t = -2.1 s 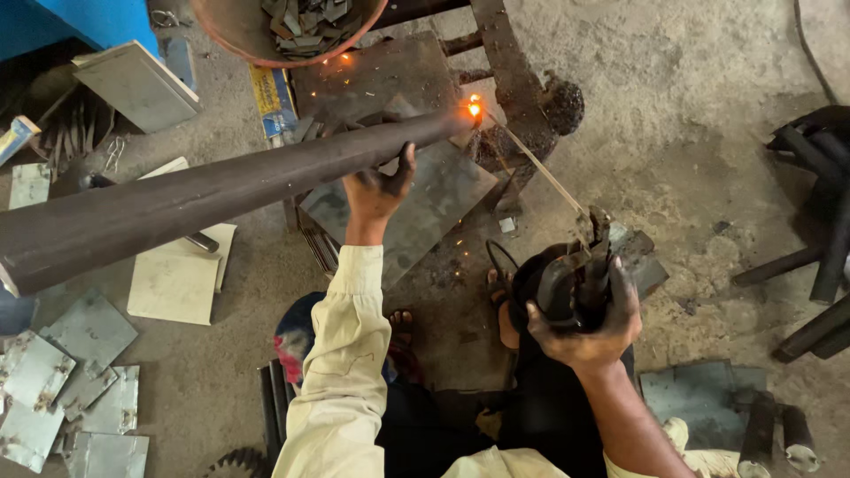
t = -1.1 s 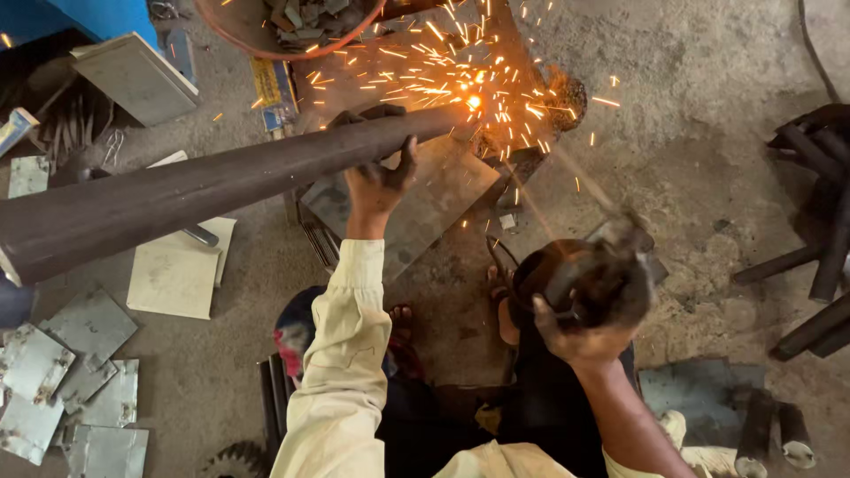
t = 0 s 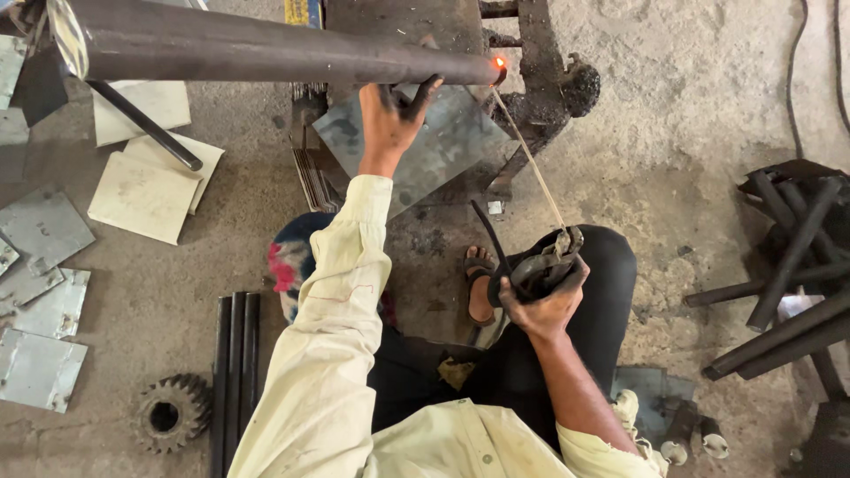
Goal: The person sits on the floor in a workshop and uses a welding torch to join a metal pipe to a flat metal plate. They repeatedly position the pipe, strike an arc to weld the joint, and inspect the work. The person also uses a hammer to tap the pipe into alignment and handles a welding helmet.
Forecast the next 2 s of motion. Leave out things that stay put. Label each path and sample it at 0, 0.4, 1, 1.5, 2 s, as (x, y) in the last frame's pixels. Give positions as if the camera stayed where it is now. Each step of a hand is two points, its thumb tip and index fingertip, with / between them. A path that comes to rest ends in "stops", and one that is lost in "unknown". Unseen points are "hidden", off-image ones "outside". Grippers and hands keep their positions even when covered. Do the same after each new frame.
long dark metal pipe: (279, 53) (268, 53) (261, 55) (266, 55) (274, 73)
welding electrode holder with cable: (547, 266) (546, 265) (544, 264) (544, 268) (582, 273)
right hand: (506, 278)/(565, 253) (505, 276)/(561, 252) (501, 273)/(562, 248) (502, 279)/(560, 254) (530, 278)/(600, 265)

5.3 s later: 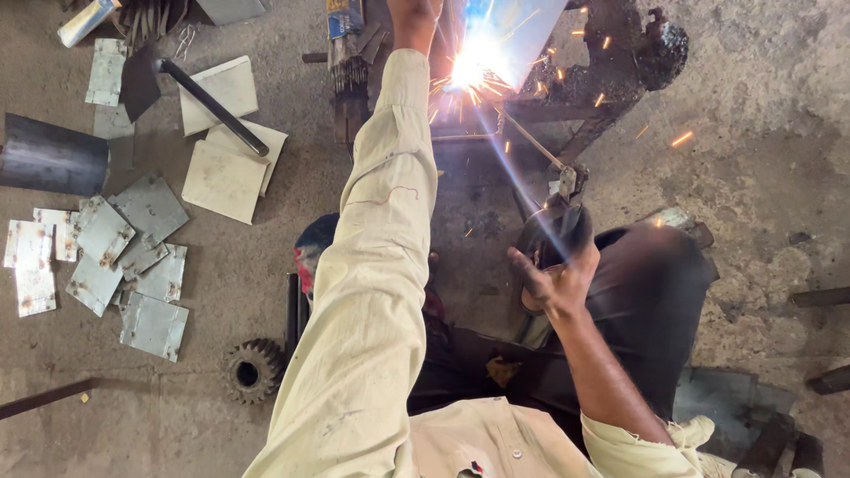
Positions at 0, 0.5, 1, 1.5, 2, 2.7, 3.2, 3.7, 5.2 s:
long dark metal pipe: hidden hidden hidden (398, 33) (568, 177) (496, 220) (487, 234) (491, 232) (493, 251)
curved square steel plate: (511, 29) (511, 29) (539, 58) (565, 85) (483, 285) (478, 205) (482, 217) (481, 217) (486, 232)
welding electrode holder with cable: (560, 219) (575, 227) (811, 322) (742, 334) stops
right hand: (511, 249)/(556, 212) (522, 241)/(568, 213) outside/(813, 303) (836, 352)/(819, 346) (584, 199)/(518, 234) (491, 247)/(493, 250) (485, 262)/(485, 266) (486, 259)/(483, 263) (486, 272)/(482, 275)

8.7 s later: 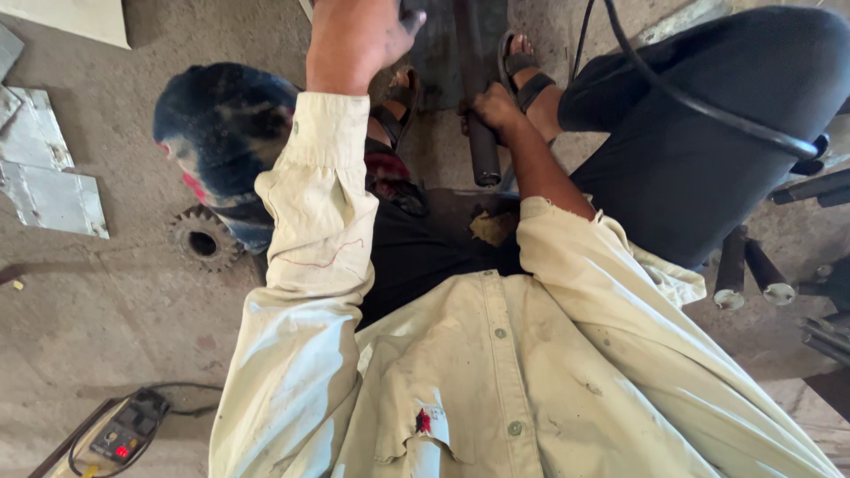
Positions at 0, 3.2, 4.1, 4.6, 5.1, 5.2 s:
long dark metal pipe: (475, 73) (465, 88) (469, 99) stops
curved square steel plate: (458, 48) (452, 58) (448, 67) stops
right hand: (464, 103)/(463, 110) (464, 98)/(462, 103) (513, 71)/(494, 90) (505, 126)/(511, 130) (497, 128)/(520, 135) (478, 119)/(502, 111)

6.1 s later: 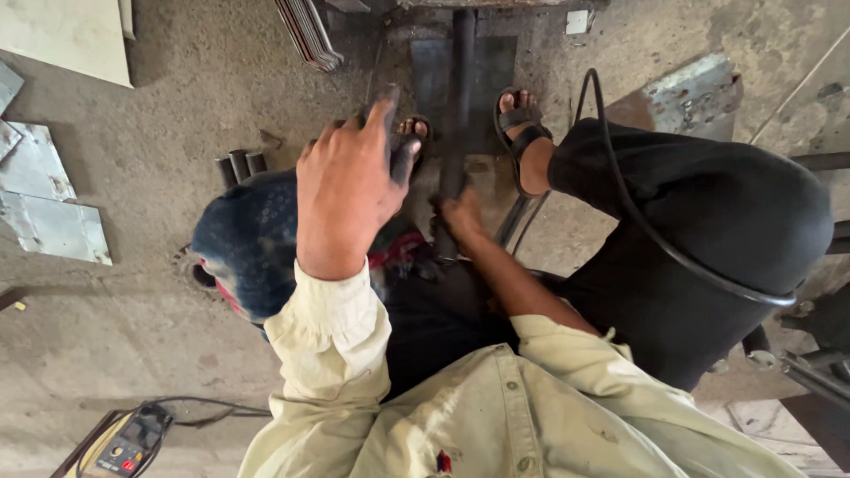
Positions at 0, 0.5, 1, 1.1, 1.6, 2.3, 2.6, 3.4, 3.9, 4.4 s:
long dark metal pipe: (456, 133) (467, 161) (467, 151) (464, 145) (466, 152) (468, 137) (470, 134) (474, 136) (478, 120) (473, 140)
curved square steel plate: (462, 96) (455, 137) (452, 135) (449, 130) (444, 139) (452, 134) (456, 133) (456, 134) (460, 125) (462, 146)
left hand: (412, 146)/(385, 97) (401, 139)/(379, 96) (408, 115)/(387, 90) (415, 109)/(394, 81) (417, 118)/(399, 97) (405, 137)/(387, 104) (411, 127)/(393, 90) (404, 128)/(387, 96) (390, 128)/(366, 109) (497, 157)/(471, 129)
right hand: (438, 201)/(451, 185) (462, 200)/(466, 191) (458, 186)/(461, 185) (460, 182)/(460, 183) (475, 184)/(472, 182) (470, 171)/(465, 179) (469, 171)/(465, 178) (472, 173)/(471, 175) (549, 101)/(534, 103) (538, 131)/(521, 129)

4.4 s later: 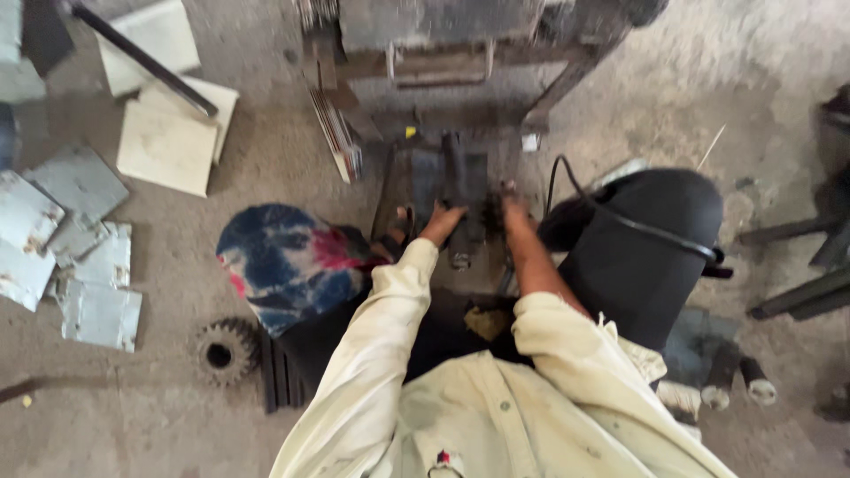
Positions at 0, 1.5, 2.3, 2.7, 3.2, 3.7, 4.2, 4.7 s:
long dark metal pipe: (456, 199) outside outside outside outside stops
curved square steel plate: (448, 189) (484, 75) (462, 15) (466, 21) outside stops
small flat metal piece: hidden hidden hidden outside (340, 41) (379, 68) (387, 60) (350, 7)
left hand: (473, 201)/(454, 188) outside outside outside (355, 31)/(337, 23) (392, 63)/(375, 64) (408, 52)/(395, 45) (365, 27)/(350, 17)
right hand: (501, 183)/(490, 186) outside outside outside (774, 164)/(752, 145) (536, 67)/(547, 73) (541, 47)/(538, 65) (547, 46)/(538, 64)

